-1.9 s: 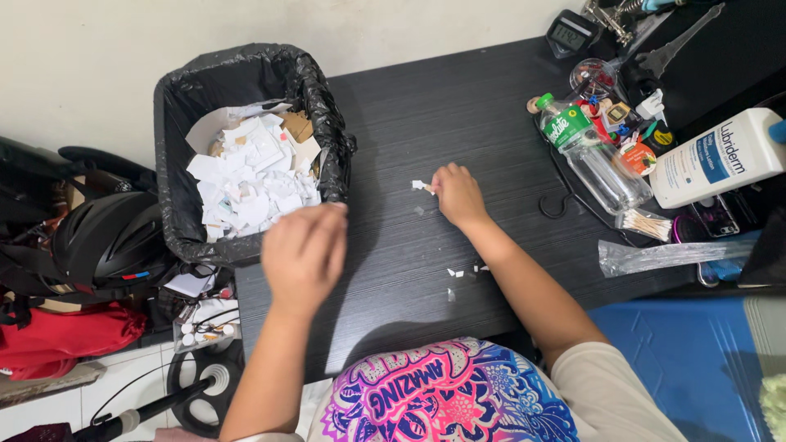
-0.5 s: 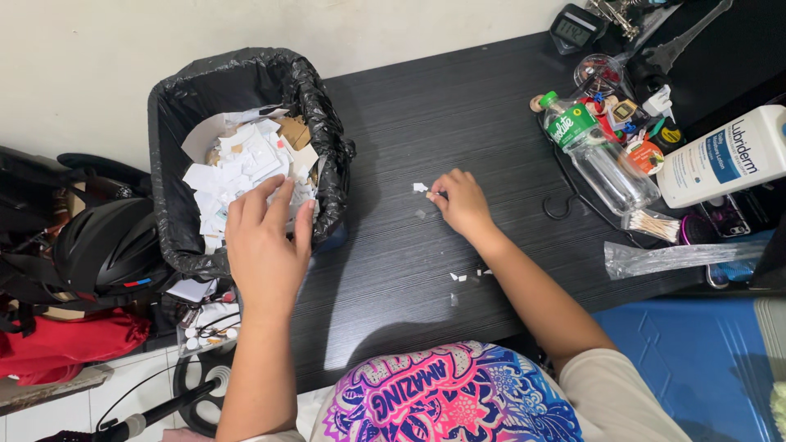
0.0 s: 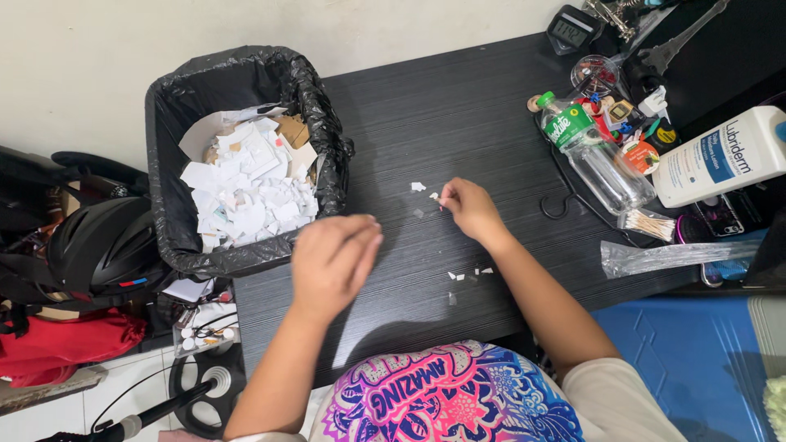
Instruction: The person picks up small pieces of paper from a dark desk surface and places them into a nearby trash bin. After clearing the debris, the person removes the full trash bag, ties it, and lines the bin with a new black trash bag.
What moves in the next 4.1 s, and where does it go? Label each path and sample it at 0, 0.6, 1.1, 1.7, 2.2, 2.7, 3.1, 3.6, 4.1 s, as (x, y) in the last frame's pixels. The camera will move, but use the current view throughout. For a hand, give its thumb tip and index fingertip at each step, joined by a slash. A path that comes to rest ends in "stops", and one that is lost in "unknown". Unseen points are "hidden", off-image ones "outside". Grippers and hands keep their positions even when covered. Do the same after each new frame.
small pale paper scrap: (442, 201) (419, 234) hidden hidden hidden hidden hidden hidden hidden
small white paper scrap: (418, 187) (418, 187) (418, 187) (418, 187) (418, 187) (418, 187) (418, 187) (430, 195) (439, 234)
tiny white paper scrap: hidden hidden hidden hidden (441, 201) (438, 226) (389, 213) hidden hidden
left hand: (376, 239)/(373, 231) (418, 245)/(422, 232) (294, 200)/(295, 193) (307, 203)/(298, 187) (403, 240)/(407, 224) (433, 233)/(437, 219) (378, 236)/(385, 221) (329, 215)/(322, 196) (427, 250)/(426, 231)
right hand: (441, 200)/(445, 200) (421, 242)/(422, 236) (433, 189)/(433, 177) (427, 196)/(414, 185) (442, 199)/(442, 187) (443, 224)/(447, 195) (434, 196)/(431, 184) (428, 196)/(431, 191) (436, 236)/(441, 230)

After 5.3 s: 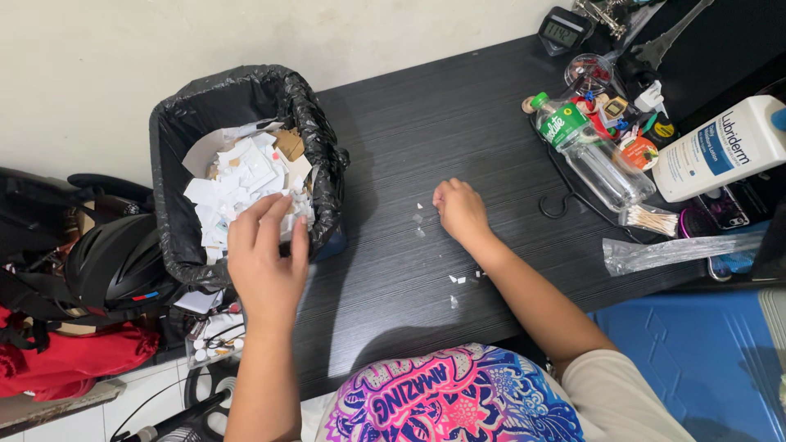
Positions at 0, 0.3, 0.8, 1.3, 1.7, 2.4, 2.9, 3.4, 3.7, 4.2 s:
bunch of tiny paper bits: (462, 279) (462, 279) (462, 279) (472, 273) (466, 268) (466, 268) (464, 271) (453, 276) (448, 289) hidden
left hand: (300, 219)/(289, 200) (373, 255)/(372, 241) (426, 219)/(411, 190) (472, 251)/(477, 225) (390, 225)/(389, 197) (474, 217)/(463, 177) (403, 230)/(425, 223) (410, 277)/(442, 270) (418, 300)/(452, 299) (421, 239)/(417, 215)
right hand: (437, 201)/(438, 200) (444, 201)/(447, 202) (511, 247)/(513, 224) (463, 273)/(494, 229) (474, 218)/(490, 172) (481, 168)/(479, 131) (435, 259)/(414, 221) (455, 266)/(446, 224) (470, 300)/(433, 268) (440, 325)/(424, 275)

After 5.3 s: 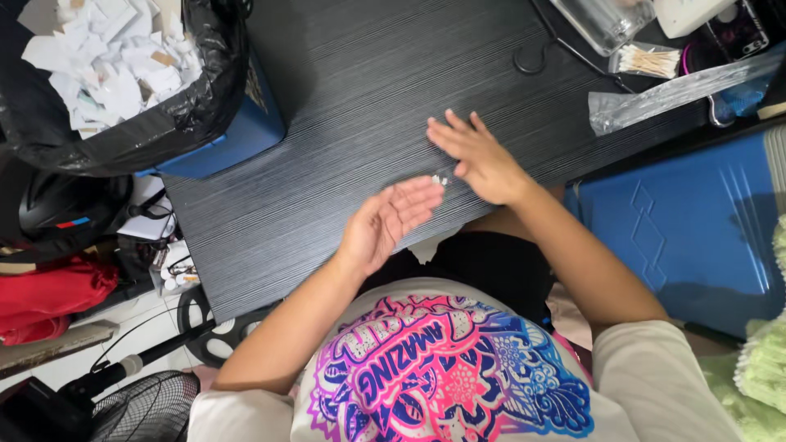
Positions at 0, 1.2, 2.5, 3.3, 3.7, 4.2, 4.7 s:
bunch of tiny paper bits: (440, 180) hidden hidden (409, 250) (401, 262) hidden hidden
left hand: (393, 191)/(430, 186) (392, 202)/(426, 197) (396, 213)/(424, 206) (398, 216)/(425, 207) (402, 225)/(420, 242) (236, 138)/(250, 192) unknown
right hand: (455, 171)/(428, 130) (428, 239)/(382, 206) (448, 294)/(399, 236) (465, 285)/(405, 243) (451, 225)/(404, 180) (420, 134)/(425, 91) (423, 146)/(427, 103)

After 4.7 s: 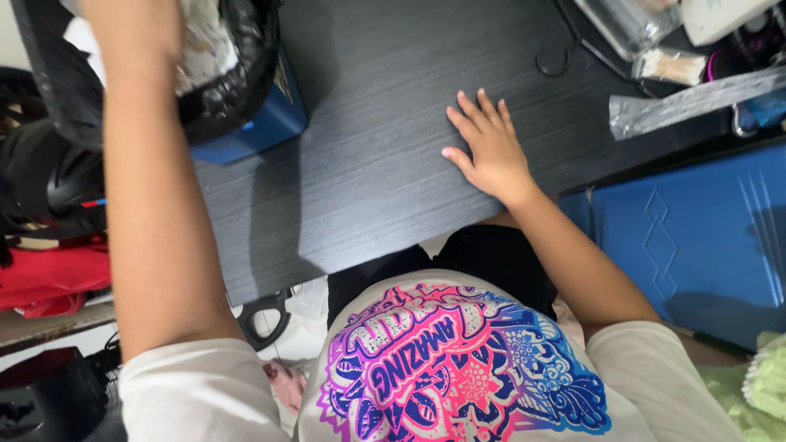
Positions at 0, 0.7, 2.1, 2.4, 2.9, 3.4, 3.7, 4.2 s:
blue plastic trash bin: (209, 80) (200, 22) (389, 53) stops
black trash bag: (196, 61) (193, 7) (393, 50) (398, 52) (398, 52) (395, 57) (405, 65) (389, 51)
clear plastic bottle with green label: (632, 22) outside (346, 30) (359, 53) outside stops
right hand: (443, 154)/(450, 111) (570, 51)/outside (414, 99)/outside (417, 109)/(392, 16) (455, 161)/(472, 139) (498, 148)/(489, 150) (586, 99)/(581, 94) outside

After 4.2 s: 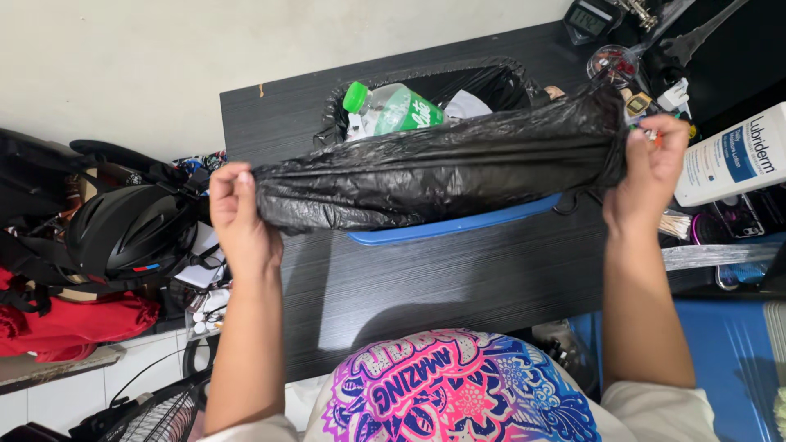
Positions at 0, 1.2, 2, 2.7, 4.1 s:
black trash bag: (436, 157) (442, 153) (429, 146) (433, 130) (390, 134)
left hand: (247, 180)/(246, 177) (312, 169)/(313, 174) (317, 146)/(324, 131) (245, 44)/(247, 55) (488, 129)/(485, 80)
right hand: (628, 139)/(639, 133) (543, 98)/(534, 101) (515, 63)/(504, 38) (580, 47)/(580, 32) (469, 128)/(463, 83)

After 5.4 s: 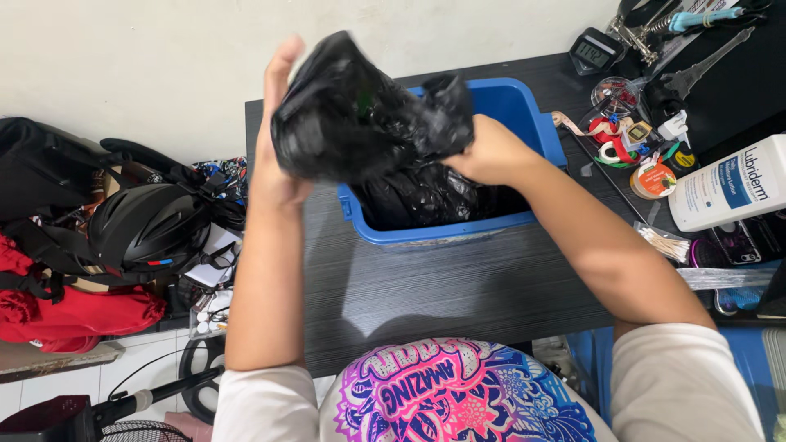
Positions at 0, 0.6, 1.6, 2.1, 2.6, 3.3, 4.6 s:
black trash bag: (393, 135) (422, 130) (446, 134) (430, 137) (434, 148) stops
left hand: (308, 126)/(292, 65) (385, 73)/(398, 64) (407, 97)/(445, 107) (464, 169)/(422, 62) (437, 111)/(436, 89) (438, 107)/(423, 119) (399, 111)/(421, 107)
right hand: (439, 159)/(439, 147) (448, 134)/(446, 116) (525, 72)/(475, 70) (448, 128)/(442, 106) (449, 128)/(436, 101) (457, 127)/(475, 81) (482, 96)/(471, 93)

